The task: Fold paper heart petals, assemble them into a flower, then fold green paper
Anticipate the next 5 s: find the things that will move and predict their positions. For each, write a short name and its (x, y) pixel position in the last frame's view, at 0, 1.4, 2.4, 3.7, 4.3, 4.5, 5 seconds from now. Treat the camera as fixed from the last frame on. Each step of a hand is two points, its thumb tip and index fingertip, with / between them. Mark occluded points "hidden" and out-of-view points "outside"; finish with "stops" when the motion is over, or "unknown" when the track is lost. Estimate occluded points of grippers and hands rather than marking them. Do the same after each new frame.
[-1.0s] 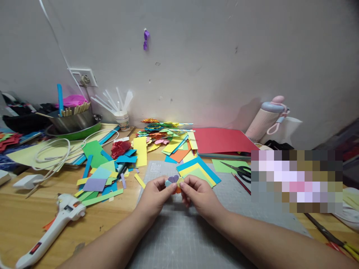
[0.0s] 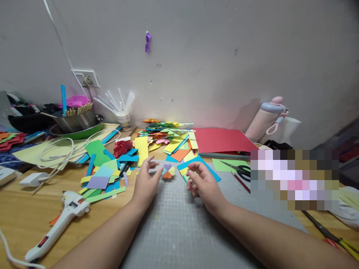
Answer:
light green paper square: hidden (200, 184) (190, 190) (191, 193) (192, 192) (192, 192) (192, 212)
left hand: (161, 168)/(155, 157) (170, 186)/(175, 182) (185, 187)/(181, 180) (186, 189)/(182, 196) (185, 188)/(185, 196) (186, 187)/(184, 197) (192, 200)/(184, 204)
right hand: (188, 171)/(189, 170) (197, 173)/(200, 173) (194, 196)/(192, 186) (195, 194)/(194, 194) (196, 194)/(196, 195) (195, 193)/(196, 195) (193, 206)/(201, 218)

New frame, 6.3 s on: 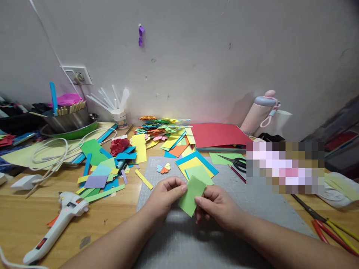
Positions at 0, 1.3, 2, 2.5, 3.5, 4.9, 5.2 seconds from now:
light green paper square: (192, 196) (195, 212) (207, 185) (190, 202) (195, 200) (192, 191) (195, 195)
left hand: (189, 186)/(184, 192) (185, 209)/(184, 212) (170, 185)/(167, 190) (187, 197)/(187, 203) (185, 199)/(186, 210) (194, 206)/(193, 184) (191, 195)/(193, 195)
right hand: (192, 198)/(197, 215) (194, 206)/(200, 214) (210, 178)/(215, 185) (199, 200)/(195, 201) (208, 200)/(209, 207) (197, 181)/(206, 191) (198, 182)/(205, 191)

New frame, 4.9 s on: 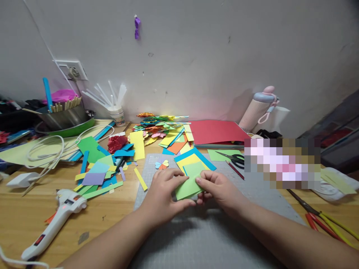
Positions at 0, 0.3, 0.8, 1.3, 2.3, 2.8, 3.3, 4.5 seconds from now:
left hand: (191, 202)/(190, 181) (189, 191)/(191, 191) (184, 189)/(189, 195) (192, 197)/(186, 194) (187, 185)/(177, 194) stops
right hand: (194, 178)/(203, 188) (195, 179)/(202, 187) (198, 175)/(192, 180) (194, 180)/(188, 186) (190, 193)/(188, 188) (190, 188)/(189, 188) stops

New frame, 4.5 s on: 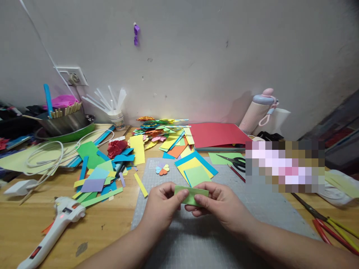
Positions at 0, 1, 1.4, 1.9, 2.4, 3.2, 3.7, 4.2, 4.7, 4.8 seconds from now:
light green paper square: (191, 196) (193, 209) (192, 199) (192, 197) (193, 202) (199, 216) (196, 207) (191, 197) (187, 191) (187, 191)
left hand: (188, 190)/(180, 201) (188, 203)/(186, 208) (191, 197)/(185, 199) (190, 197)/(183, 202) (190, 203)/(184, 205) (194, 215)/(188, 214) (191, 208)/(185, 207) (187, 196)/(179, 201) (184, 192)/(177, 196) (184, 191)/(177, 196)
right hand: (193, 196)/(189, 195) (191, 208)/(193, 208) (191, 201)/(191, 201) (193, 194)/(200, 202) (195, 195)/(205, 201) (203, 198)/(211, 209) (201, 194)/(200, 207) (194, 196)/(206, 205) (193, 194)/(202, 204) (193, 197)/(201, 206)

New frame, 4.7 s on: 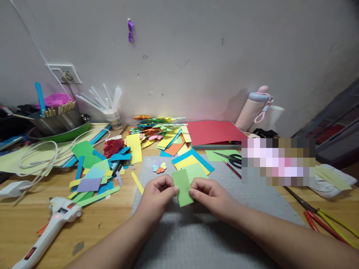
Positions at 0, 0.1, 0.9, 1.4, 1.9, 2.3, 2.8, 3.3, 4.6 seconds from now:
light green paper square: (183, 188) (184, 188) (186, 186) (186, 186) (190, 198) (191, 194) (188, 186) (182, 191) (182, 193)
left hand: (180, 188)/(174, 193) (181, 188)/(173, 193) (180, 186)/(172, 191) (180, 186)/(173, 191) (189, 198)/(182, 200) (188, 190)/(178, 192) (189, 200)/(181, 197) (187, 187)/(185, 195) (188, 190)/(188, 199)
right hand: (189, 191)/(198, 200) (189, 193)/(197, 202) (190, 191)/(198, 198) (192, 197)/(204, 207) (191, 192)/(195, 202) (190, 188)/(197, 196) (189, 189)/(189, 193) (187, 193)/(192, 200) (187, 194)/(192, 200)

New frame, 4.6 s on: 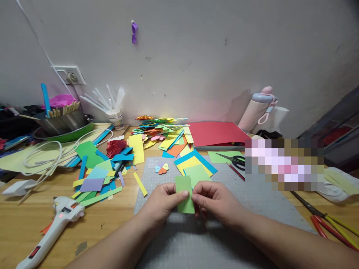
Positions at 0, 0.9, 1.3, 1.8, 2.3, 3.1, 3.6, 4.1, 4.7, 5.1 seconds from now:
light green paper square: (185, 194) (186, 196) (189, 201) (192, 209) (196, 211) (193, 195) (191, 196) (194, 193) (194, 187) (195, 195)
left hand: (191, 192)/(191, 201) (193, 193)/(192, 203) (191, 194)/(179, 200) (188, 197)/(173, 201) (183, 191)/(178, 203) (187, 190)/(179, 204) (195, 196)/(195, 209) (193, 197)/(180, 208) (191, 194)/(185, 208) (185, 189)/(180, 199)
right hand: (190, 196)/(195, 202) (190, 199)/(197, 206) (193, 202)/(202, 210) (196, 210)/(206, 215) (197, 209)/(204, 211) (196, 194)/(202, 202) (194, 196)/(203, 207) (197, 193)/(205, 204) (199, 187)/(205, 198) (194, 192)/(194, 196)

